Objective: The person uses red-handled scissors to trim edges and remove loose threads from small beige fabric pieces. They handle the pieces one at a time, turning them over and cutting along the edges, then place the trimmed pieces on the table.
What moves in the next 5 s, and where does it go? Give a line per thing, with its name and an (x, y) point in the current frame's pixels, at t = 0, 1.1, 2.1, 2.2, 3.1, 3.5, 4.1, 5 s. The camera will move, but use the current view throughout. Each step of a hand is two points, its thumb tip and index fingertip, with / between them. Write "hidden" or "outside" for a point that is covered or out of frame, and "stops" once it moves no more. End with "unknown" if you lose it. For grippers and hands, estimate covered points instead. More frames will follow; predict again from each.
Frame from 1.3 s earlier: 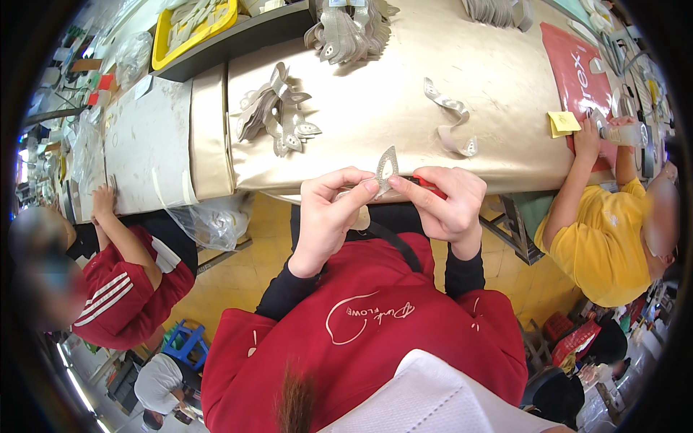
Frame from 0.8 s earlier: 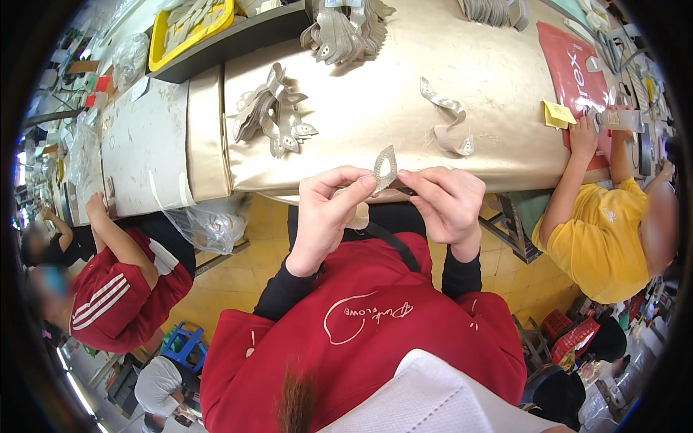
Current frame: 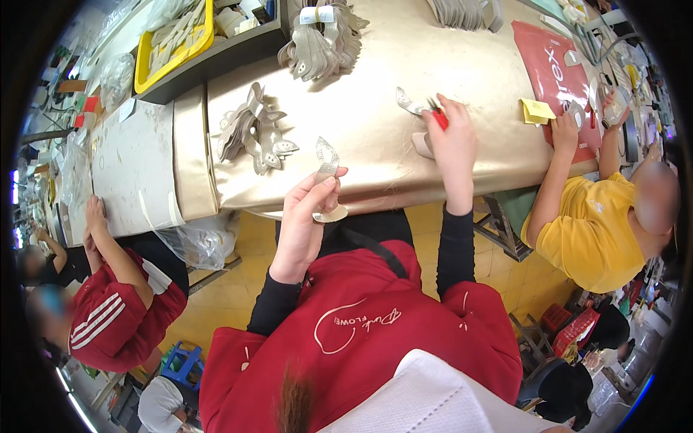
red-handled scissors: (439, 115) (399, 214) (434, 180) (427, 179) (395, 189) (414, 186) (383, 242) (391, 194)
beige fabric strip: (326, 169) (322, 179) (339, 200) (341, 201) (292, 179) (306, 178) (310, 179) (329, 202)
beige fabric strip: (420, 117) (366, 207) (394, 184) (384, 187) (344, 197) (364, 204) (347, 229) (360, 208)
left hand: (328, 180)/(340, 171) (349, 190)/(357, 171) (370, 225)/(373, 183) (373, 214)/(370, 176) (323, 173)/(330, 179) (327, 171)/(335, 176) (339, 183)/(347, 167) (354, 217)/(360, 210)
right hand: (429, 113)/(441, 100) (365, 218)/(362, 219) (423, 164)/(408, 160) (415, 165)/(401, 161) (372, 192)/(369, 190) (384, 190)/(381, 187) (359, 250)/(354, 239) (364, 201)/(365, 196)

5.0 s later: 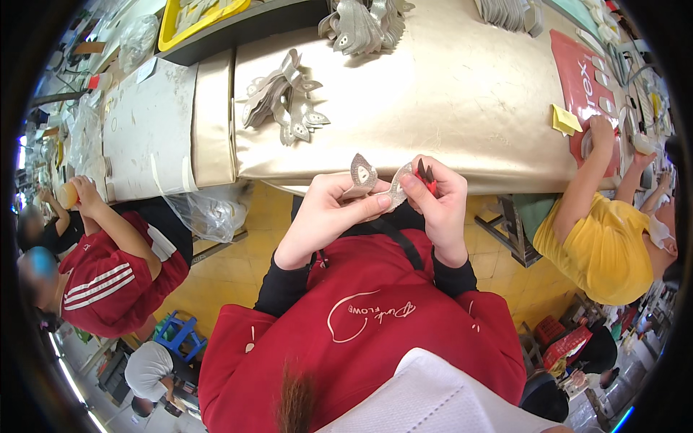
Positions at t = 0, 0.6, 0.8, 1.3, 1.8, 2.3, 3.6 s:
red-handled scissors: (427, 181) (407, 189) (419, 186) (399, 191) (416, 188) (410, 200) (412, 193)
beige fabric strip: (362, 181) (355, 178) (354, 178) (353, 181) (347, 178) stops
beige fabric strip: (397, 191) (389, 189) (392, 185) (388, 186) (388, 179) (388, 185) (388, 186)
left hand: (387, 199)/(392, 193) (380, 193)/(384, 190) (380, 194)/(384, 190) (378, 197)/(379, 194) (376, 194)/(382, 185) stops
right hand: (398, 184)/(399, 179) (412, 197)/(401, 175) (411, 194)/(397, 179) (408, 194)/(395, 181) (401, 194)/(385, 177) (398, 203)/(377, 194) (413, 198)/(408, 181)

